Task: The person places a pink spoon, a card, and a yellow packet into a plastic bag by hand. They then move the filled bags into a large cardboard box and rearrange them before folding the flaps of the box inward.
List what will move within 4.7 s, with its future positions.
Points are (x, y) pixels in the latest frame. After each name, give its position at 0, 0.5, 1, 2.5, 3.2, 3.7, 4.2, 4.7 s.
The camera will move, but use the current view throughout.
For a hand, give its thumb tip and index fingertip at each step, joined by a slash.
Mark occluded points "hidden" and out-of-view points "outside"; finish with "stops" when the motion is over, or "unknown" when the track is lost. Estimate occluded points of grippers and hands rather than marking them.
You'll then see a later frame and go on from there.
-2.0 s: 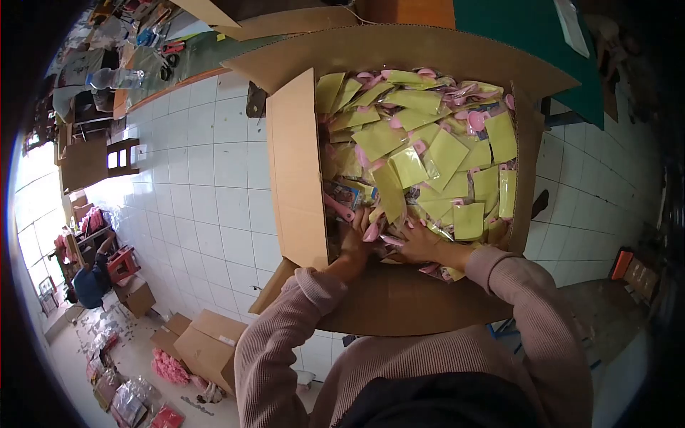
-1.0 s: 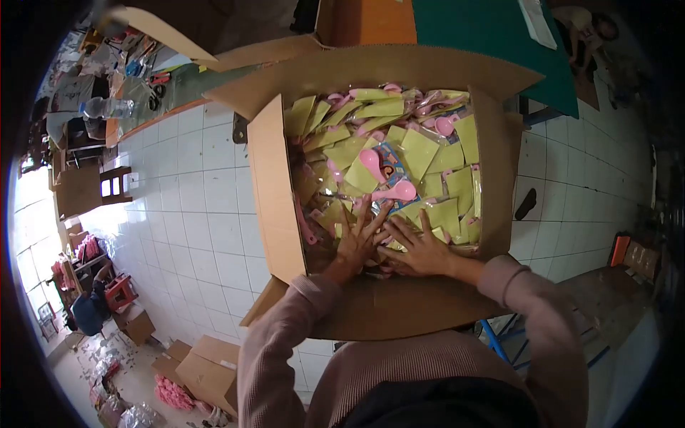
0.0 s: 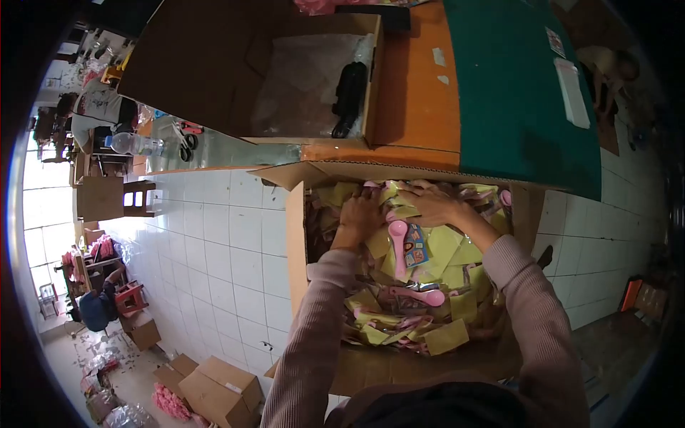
pile of bagged yellow packets and pink spoons: (412, 265) (416, 272) (412, 272) (417, 271) (419, 268) (431, 280) stops
left hand: (389, 206)/(377, 186) (383, 203)/(372, 191) (359, 215)/(336, 192) (354, 301)/(353, 254) (356, 300)/(362, 258) (359, 284)/(363, 255) (358, 282)/(348, 245) (359, 273)/(352, 240)
right hand: (402, 218)/(397, 191) (405, 217)/(402, 190) (449, 213)/(453, 189) (395, 261)/(383, 234) (384, 256)/(371, 230) (428, 219)/(423, 183) (484, 189)/(494, 182) (493, 192)/(501, 181)

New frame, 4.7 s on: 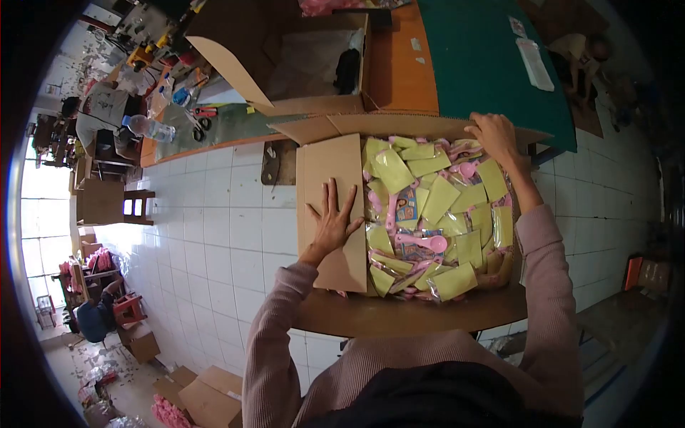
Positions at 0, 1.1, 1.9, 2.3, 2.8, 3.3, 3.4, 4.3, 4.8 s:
large cardboard box: (407, 217) (415, 221) (423, 220) (424, 214) (434, 211) (425, 210) (421, 211) (421, 210) (419, 204)
left hand: (362, 222)/(354, 189) (379, 248)/(393, 226) (393, 289)/(397, 239) (402, 289)/(395, 264) (435, 276)/(437, 243) (443, 301)/(462, 289) (465, 304)/(478, 291) (478, 264)/(469, 234) (426, 237)/(401, 218)
right hand: (467, 129)/(473, 121) (470, 242)/(485, 203) (461, 311)/(481, 290) (460, 291)/(480, 271) (459, 274)/(479, 262) (501, 272)/(484, 275) (498, 268)/(482, 273) (504, 241)/(508, 217) (470, 250)/(465, 224)

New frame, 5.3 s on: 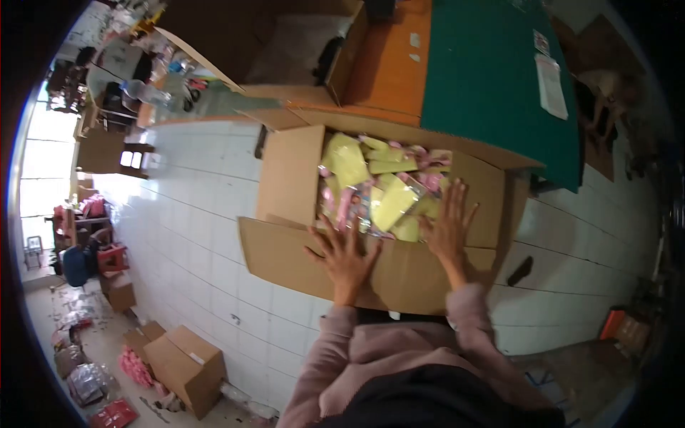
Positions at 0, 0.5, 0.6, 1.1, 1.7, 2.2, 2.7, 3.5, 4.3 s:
large cardboard box: (383, 211) (373, 206) (372, 204) (372, 197) (371, 201) (354, 208) (367, 210) (368, 219) (363, 216)
pile of bagged yellow packets and pink spoons: (382, 188) (377, 188) (377, 185) (374, 168) (360, 208) stops
left hand: (380, 243)/(355, 216) (386, 250)/(362, 217) (380, 237)/(357, 208) (373, 214)/(350, 190) (376, 210)/(350, 188) (372, 215)/(355, 191) (351, 187)/(346, 174) (344, 196)/(338, 187) (322, 145)/(315, 138)
right hand: (429, 225)/(455, 194) (369, 220)/(355, 192) (366, 222)/(351, 194) (366, 213)/(357, 186) (345, 164)/(332, 138) (375, 191)/(352, 168) (434, 156)/(442, 157) (396, 161)/(417, 143) (384, 157)/(410, 146)

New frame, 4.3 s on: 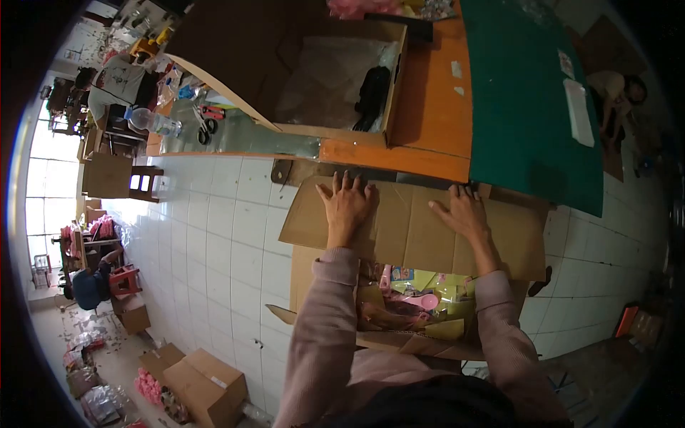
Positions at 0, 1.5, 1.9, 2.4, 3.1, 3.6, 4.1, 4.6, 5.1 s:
large cardboard box: (412, 264) (409, 266) (407, 275) (399, 276) (395, 282) (401, 281) (400, 282) (395, 286) (396, 287)
bagged pink spoon with blue card: (387, 279) (387, 279) (387, 279) (387, 279) (387, 279) (387, 279) (387, 279) (392, 333) (398, 339)
left hand: (366, 190)/(356, 180) (400, 231)/(393, 207) (368, 285)/(373, 244) (364, 280)/(368, 243) (375, 289)/(368, 253) (378, 299)/(378, 271) (379, 297)/(376, 271) (374, 296)/(369, 270) (365, 293)/(368, 275)
right hand: (433, 204)/(455, 189) (409, 244)/(418, 227) (388, 318)/(381, 293) (368, 317)/(375, 314) (372, 352)/(358, 344) (380, 341)/(368, 334) (386, 325)/(382, 311) (406, 345)/(397, 327) (412, 329)/(411, 287)

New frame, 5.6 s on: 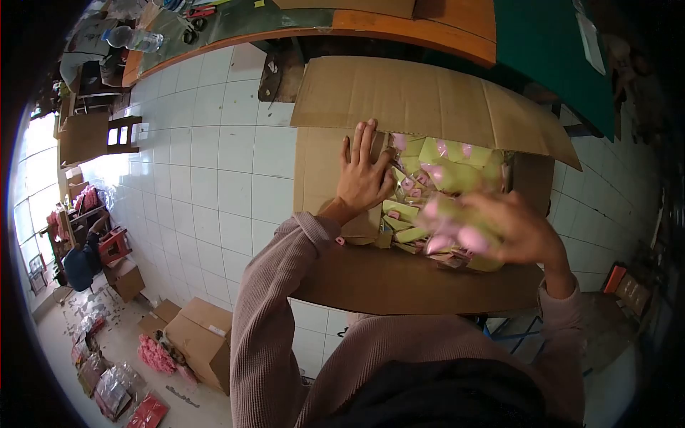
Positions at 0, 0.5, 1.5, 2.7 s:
left hand: (389, 173)/(390, 153) (391, 177)/(390, 155) (393, 181)/(389, 163) (406, 181)/(392, 151)
right hand: (471, 238)/(461, 199) (406, 265)/(385, 232) (403, 256)/(380, 251) (436, 245)/(421, 232)

